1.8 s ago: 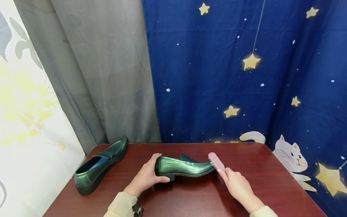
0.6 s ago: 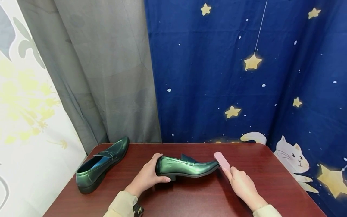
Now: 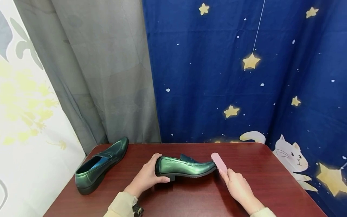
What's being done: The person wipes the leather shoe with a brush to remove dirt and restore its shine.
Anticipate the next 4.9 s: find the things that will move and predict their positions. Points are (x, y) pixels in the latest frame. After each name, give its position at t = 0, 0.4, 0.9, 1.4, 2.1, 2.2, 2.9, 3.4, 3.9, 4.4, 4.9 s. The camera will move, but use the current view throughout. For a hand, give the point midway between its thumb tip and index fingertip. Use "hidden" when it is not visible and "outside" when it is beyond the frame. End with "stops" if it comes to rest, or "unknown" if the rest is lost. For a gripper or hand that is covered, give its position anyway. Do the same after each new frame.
pink shoe brush: (220, 163) (217, 164) (212, 167) (206, 167) (195, 168) (194, 168) (183, 167) (176, 168) (169, 169) (164, 169) (165, 169)
right hand: (221, 176) (218, 177) (214, 181) (208, 181) (197, 182) (196, 182) (185, 181) (178, 181) (171, 181) (167, 181) (168, 181)

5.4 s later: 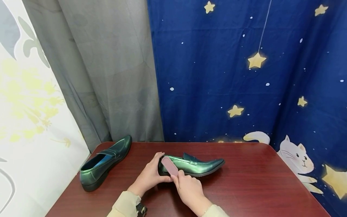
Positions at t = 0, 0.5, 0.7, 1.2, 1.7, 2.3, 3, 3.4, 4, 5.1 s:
green leather loafer: (190, 166) (190, 166) (190, 166) (191, 166) (194, 166) (186, 167) (189, 168) (189, 169) (190, 172) (191, 176)
pink shoe brush: (170, 167) (174, 168) (176, 168) (183, 169) (188, 170) (195, 172) (204, 172) (210, 172) (217, 174) (227, 174)
right hand: (173, 180) (177, 181) (179, 181) (185, 182) (191, 183) (199, 186) (208, 186) (213, 186) (219, 188) (227, 186)

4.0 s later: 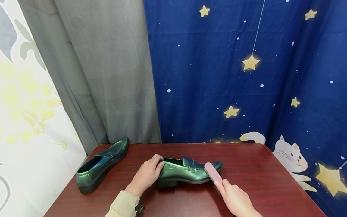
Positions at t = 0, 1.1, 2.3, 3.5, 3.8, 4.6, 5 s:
pink shoe brush: (214, 174) (224, 173) (196, 164) (198, 168) (200, 169) (208, 170) (212, 170)
left hand: (161, 162) (163, 173) (164, 176) stops
right hand: (216, 188) (224, 186) (198, 178) (200, 180) (201, 181) (210, 183) (214, 182)

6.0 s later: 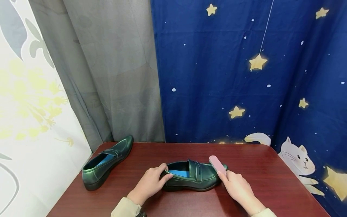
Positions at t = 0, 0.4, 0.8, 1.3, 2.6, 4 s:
pink shoe brush: (218, 166) (204, 164) (196, 166) (201, 167) (218, 168) (201, 167)
right hand: (219, 178) (204, 175) (198, 177) (203, 179) (220, 181) (203, 180)

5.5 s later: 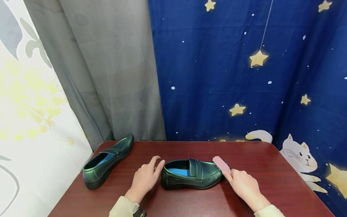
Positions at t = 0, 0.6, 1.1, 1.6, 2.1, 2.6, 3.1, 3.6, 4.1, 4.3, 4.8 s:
green leather loafer: (194, 175) (195, 174) (194, 165) stops
pink shoe brush: (222, 165) (228, 164) (228, 159) (225, 157) (224, 158) (228, 157) (224, 158) (218, 158) (207, 159) (203, 160) (200, 160)
left hand: (161, 161) (167, 168) (162, 163) (162, 171) (158, 165) (165, 168) (166, 170) stops
right hand: (225, 178) (230, 176) (230, 172) (226, 171) (226, 172) (229, 171) (225, 171) (218, 171) (209, 172) (206, 173) (203, 174)

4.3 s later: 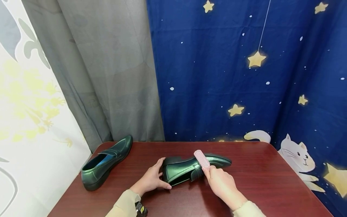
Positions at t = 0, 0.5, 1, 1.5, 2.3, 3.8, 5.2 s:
pink shoe brush: (202, 160) (199, 161) (192, 163) (184, 167) (171, 173) (182, 168) (208, 160)
right hand: (205, 173) (202, 174) (194, 177) (186, 180) (173, 186) (185, 181) (212, 173)

